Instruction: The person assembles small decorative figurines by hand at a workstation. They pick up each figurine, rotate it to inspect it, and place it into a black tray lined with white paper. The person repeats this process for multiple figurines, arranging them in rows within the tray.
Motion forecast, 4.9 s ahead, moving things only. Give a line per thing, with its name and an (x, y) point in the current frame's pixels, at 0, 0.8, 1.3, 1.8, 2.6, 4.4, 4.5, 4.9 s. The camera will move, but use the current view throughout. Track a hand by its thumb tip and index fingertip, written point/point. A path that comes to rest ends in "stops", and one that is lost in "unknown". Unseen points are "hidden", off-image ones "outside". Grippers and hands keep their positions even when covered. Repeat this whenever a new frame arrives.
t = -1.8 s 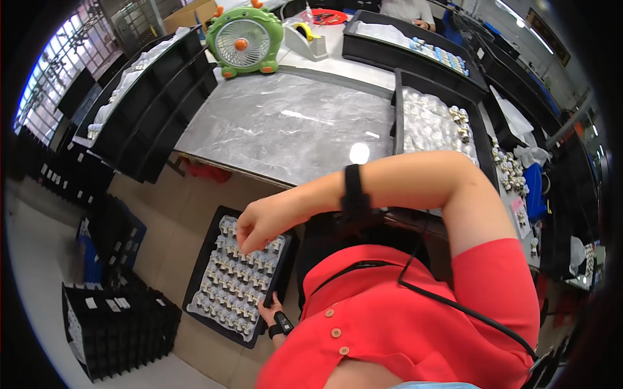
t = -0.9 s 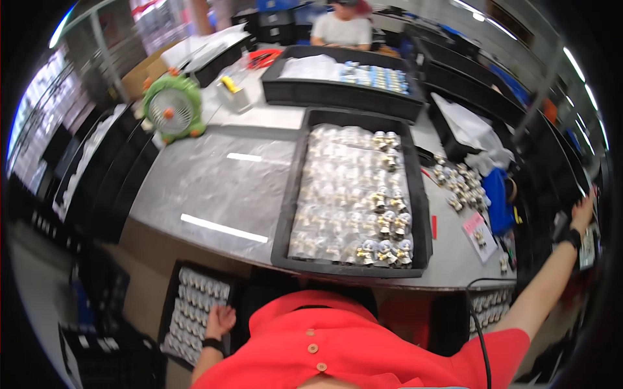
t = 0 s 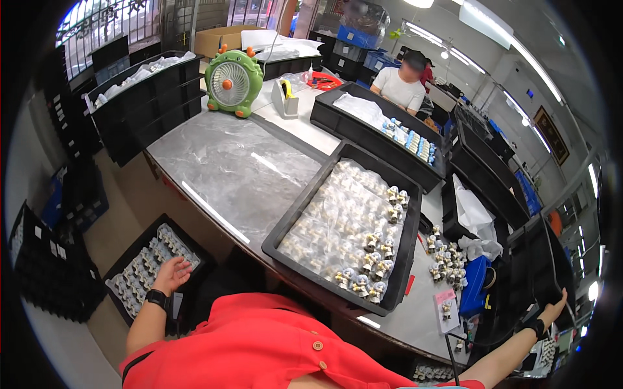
black plastic tray: (540, 267) (348, 141) (217, 172) (237, 180) (237, 169) (239, 176) stops
white paper sheet: (473, 209) (473, 209) (473, 209) (473, 209) (472, 210) (229, 147) (222, 152) (224, 158)
left hand: (179, 256)/(181, 258) (171, 174)/(210, 170) (125, 178)/(147, 180) (169, 185)/(171, 183) (195, 198)/(191, 180) (210, 92)/(220, 95) (191, 94)/(199, 98) (168, 142)/(170, 132)
right hand: (550, 308)/(566, 288) (457, 175)/(444, 167) (252, 189)/(259, 187) (380, 188)/(370, 182) (469, 226)/(469, 225) (273, 190)/(270, 146) (284, 153)/(286, 150) (292, 107)/(292, 109)

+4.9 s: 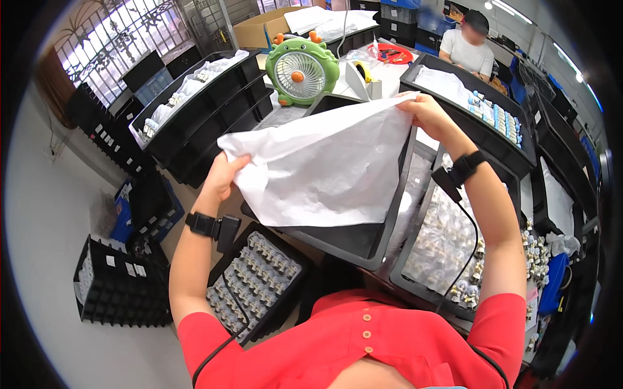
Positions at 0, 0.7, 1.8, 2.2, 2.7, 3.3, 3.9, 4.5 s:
white paper sheet: (321, 167) (335, 187) (340, 190) (342, 191) (346, 185) (340, 184) stops
left hand: (250, 161)/(248, 147) (288, 193)/(293, 169) (300, 195)/(295, 200) (314, 158)/(316, 149) (325, 197)/(341, 163) (310, 203)/(321, 164) (332, 200)/(341, 171) (396, 175)/(387, 156)
right hand: (392, 103)/(388, 102) (359, 124)/(358, 101) (390, 150)/(388, 149) (390, 140)/(386, 138) (387, 191)/(377, 168) (385, 201)/(374, 182) (390, 226)/(373, 200) (495, 220)/(493, 194)

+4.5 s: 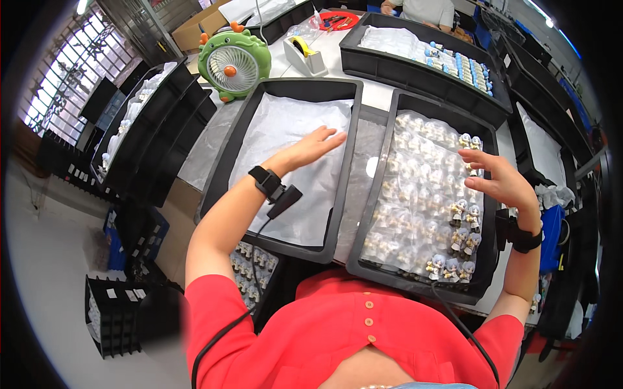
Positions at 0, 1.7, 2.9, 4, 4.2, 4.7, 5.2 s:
white-haired figurine: (464, 142) (407, 157) (395, 161) (394, 162) (396, 161) (397, 169) (394, 163)
left hand: (344, 151)/(334, 130) (404, 167)/(396, 136) (386, 156)/(390, 141) (389, 156)/(387, 141) (385, 154)/(386, 144) (393, 156)/(407, 156) (389, 147)/(405, 144)
right hand: (466, 184)/(461, 153) (409, 167)/(411, 138) (396, 185)/(400, 140) (394, 186)/(395, 140) (396, 186)/(398, 140) (392, 191)/(402, 134) (392, 192)/(402, 130)

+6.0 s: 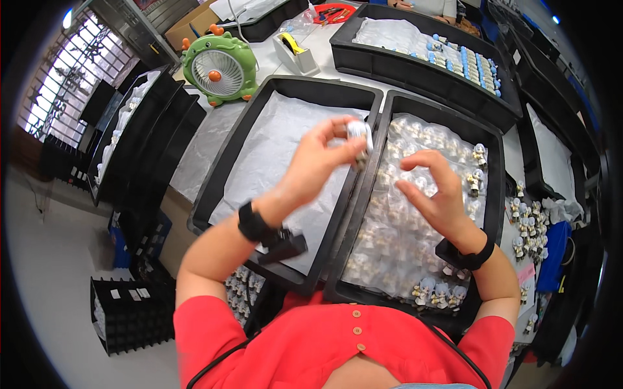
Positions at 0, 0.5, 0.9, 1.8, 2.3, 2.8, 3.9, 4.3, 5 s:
white-haired figurine: (359, 140) (362, 120) (367, 122) (361, 121) stops
white-haired figurine: (479, 154) hidden hidden (413, 152) (385, 177) (381, 180) (382, 179) (375, 167) (376, 163)
left hand: (360, 141)/(357, 122) (366, 116)/(356, 109) (370, 119)/(362, 115) (391, 179)/(388, 137) (391, 194)/(386, 150) (369, 169)/(378, 149) (366, 160)/(393, 164) (354, 156)/(376, 150) (358, 156)/(372, 140)
right hand: (401, 183)/(408, 164) (446, 140)/(448, 131) (469, 129)/(471, 122) (417, 165)/(413, 130) (388, 200)/(387, 159) (383, 209)/(387, 155) (378, 213)/(385, 157) (384, 200)/(396, 173) (388, 191)/(397, 176)

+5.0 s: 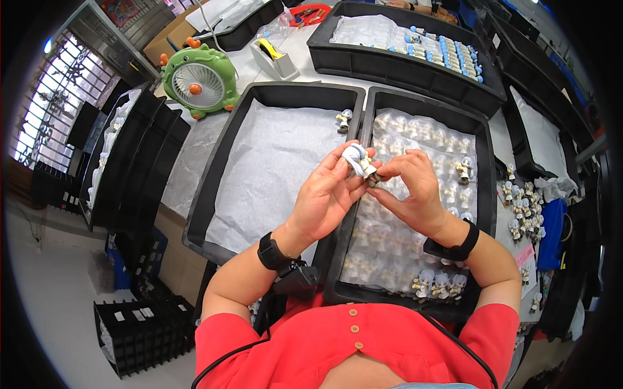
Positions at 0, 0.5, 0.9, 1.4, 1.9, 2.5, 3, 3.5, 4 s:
white-haired figurine: (361, 163) (363, 163) (363, 162) (368, 157) (369, 157) (370, 160) (372, 152) (376, 149) (318, 107)
left hand: (342, 158)/(356, 141) (346, 161)/(356, 138) (346, 160)/(358, 137) (352, 163)/(359, 144) (349, 155)/(355, 139) (352, 152)/(362, 141) (376, 178)/(359, 134) (376, 180)/(362, 141) (320, 107)/(310, 103)
right hand: (376, 189)/(384, 174) (377, 188)/(388, 176) (379, 188)/(387, 174) (378, 184)/(385, 159) (381, 178)/(375, 151) (382, 182)/(374, 157) (388, 172)/(368, 151) (385, 174)/(381, 148) (408, 144)/(407, 119)

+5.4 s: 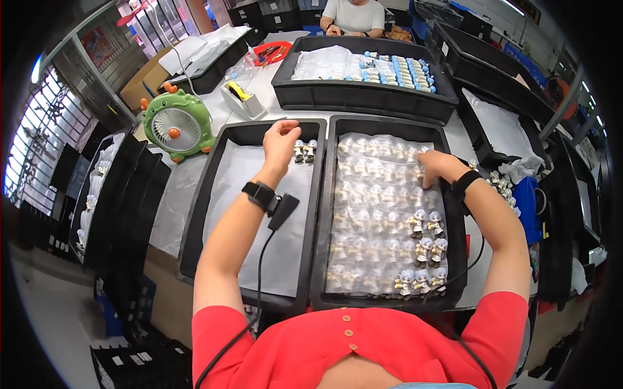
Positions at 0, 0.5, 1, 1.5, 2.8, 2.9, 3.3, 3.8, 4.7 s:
white-haired figurine: (423, 167) (385, 171) (343, 186) (340, 187) (341, 198) (341, 199) (340, 198) (343, 191) (347, 193)
left hand: (299, 129)/(297, 123) (346, 189)/(349, 170) (333, 185)/(339, 167) (334, 189)/(333, 174) (336, 193)/(346, 172) (331, 191)/(347, 172) (328, 188)/(347, 172) (334, 192)/(349, 180) (344, 198)/(332, 168)
right hand: (427, 187)/(423, 166) (390, 184)/(378, 159) (353, 210)/(342, 158) (348, 212)/(339, 168) (343, 223)/(343, 166) (342, 226)/(343, 163) (343, 227)/(344, 162) (344, 220)/(350, 156) (343, 218)/(340, 167)

